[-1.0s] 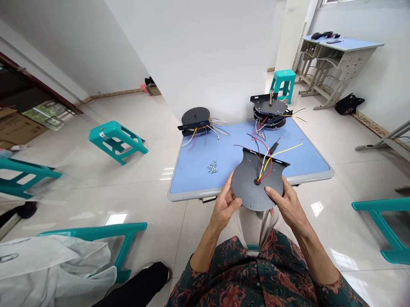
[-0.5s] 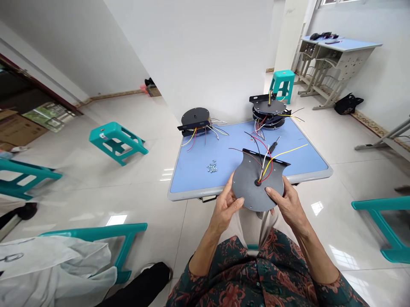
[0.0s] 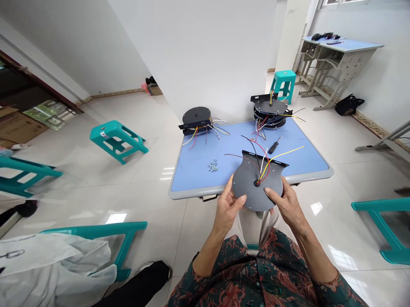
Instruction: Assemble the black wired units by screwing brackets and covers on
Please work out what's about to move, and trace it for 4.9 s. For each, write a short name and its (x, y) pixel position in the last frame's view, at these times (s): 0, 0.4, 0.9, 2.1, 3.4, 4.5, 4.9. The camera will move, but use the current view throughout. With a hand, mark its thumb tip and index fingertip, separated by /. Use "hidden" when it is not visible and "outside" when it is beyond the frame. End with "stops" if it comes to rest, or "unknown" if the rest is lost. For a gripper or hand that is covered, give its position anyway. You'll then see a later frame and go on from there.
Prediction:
black round cover plate with bracket and wires: (258, 182) (256, 182) (245, 179) (188, 172) (246, 172) stops
left hand: (246, 195)/(234, 173) (244, 194)/(230, 175) (232, 189)/(216, 172) (179, 185)/(165, 175) (240, 182)/(225, 170) (242, 196)/(236, 184) (244, 193)/(246, 184)
right hand: (266, 188)/(267, 179) (263, 188)/(264, 179) (262, 182)/(258, 171) (220, 167)/(219, 169) (255, 191)/(252, 193) (269, 177)/(269, 177) (269, 173)/(268, 174)

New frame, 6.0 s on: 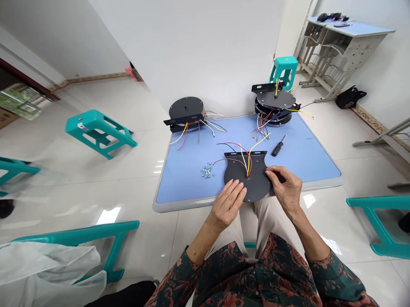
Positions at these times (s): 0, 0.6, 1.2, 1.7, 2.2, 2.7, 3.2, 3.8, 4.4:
right hand: (268, 171)/(266, 171) (249, 146)/(246, 151) (246, 146)/(248, 150) (247, 148)/(249, 150) (246, 148)/(249, 151) (246, 151)/(250, 152) (245, 153)/(251, 154) (245, 151)/(250, 151) (244, 149)/(250, 151)

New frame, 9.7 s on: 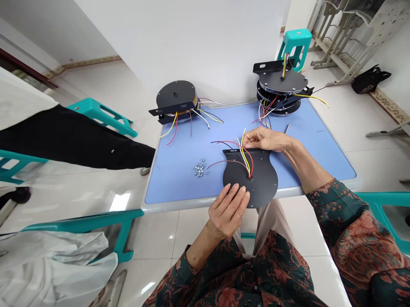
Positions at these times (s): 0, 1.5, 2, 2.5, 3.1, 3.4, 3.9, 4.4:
black round cover plate with bracket and wires: (250, 177) (251, 174) (249, 174) (247, 173) (250, 171) (250, 171) stops
left hand: (240, 204)/(250, 196) (243, 199)/(252, 190) (244, 198)/(254, 189) (244, 198)/(254, 188) (248, 196)/(252, 187) (259, 211)/(245, 182) (255, 199)/(228, 159) (249, 193)/(231, 155)
right hand: (243, 150)/(249, 149) (247, 142)/(249, 141) (271, 167)/(274, 168) (258, 195)/(256, 199) (288, 178)/(285, 180) (285, 176)/(281, 179) (281, 174)/(271, 164) (287, 159)/(277, 151)

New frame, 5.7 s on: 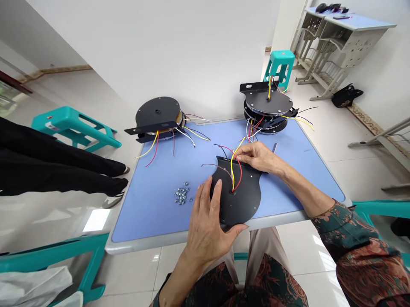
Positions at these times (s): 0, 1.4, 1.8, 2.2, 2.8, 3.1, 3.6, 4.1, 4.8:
left hand: (244, 219)/(221, 182) (246, 225)/(235, 193) (250, 226)/(248, 213) (248, 223)/(250, 214) (248, 223)/(251, 215) (247, 223)/(250, 214) (248, 223)/(250, 214) (249, 223)/(254, 214) (250, 226)/(255, 213)
right hand: (236, 159)/(231, 161) (236, 163)/(232, 164) (236, 164)/(232, 166) (236, 165)/(232, 166) (236, 165)/(232, 166) (236, 163)/(231, 165) (236, 163)/(232, 165) (258, 162)/(262, 163) (260, 216)/(253, 218)

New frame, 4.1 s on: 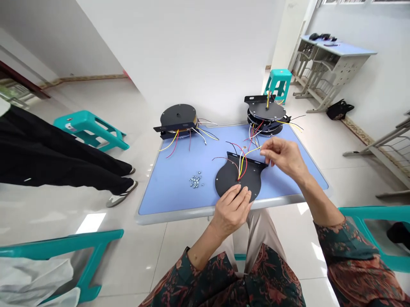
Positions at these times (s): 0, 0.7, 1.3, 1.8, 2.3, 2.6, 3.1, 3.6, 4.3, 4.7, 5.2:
right hand: (258, 153)/(261, 155) (259, 195)/(254, 198) (257, 198)/(251, 202) (259, 197)/(256, 203) (256, 196)/(252, 201) (258, 193)/(252, 197) (266, 198)/(262, 197) (265, 193)/(263, 195) (261, 194)/(259, 194) (262, 196)/(252, 198) (262, 197)/(251, 198)

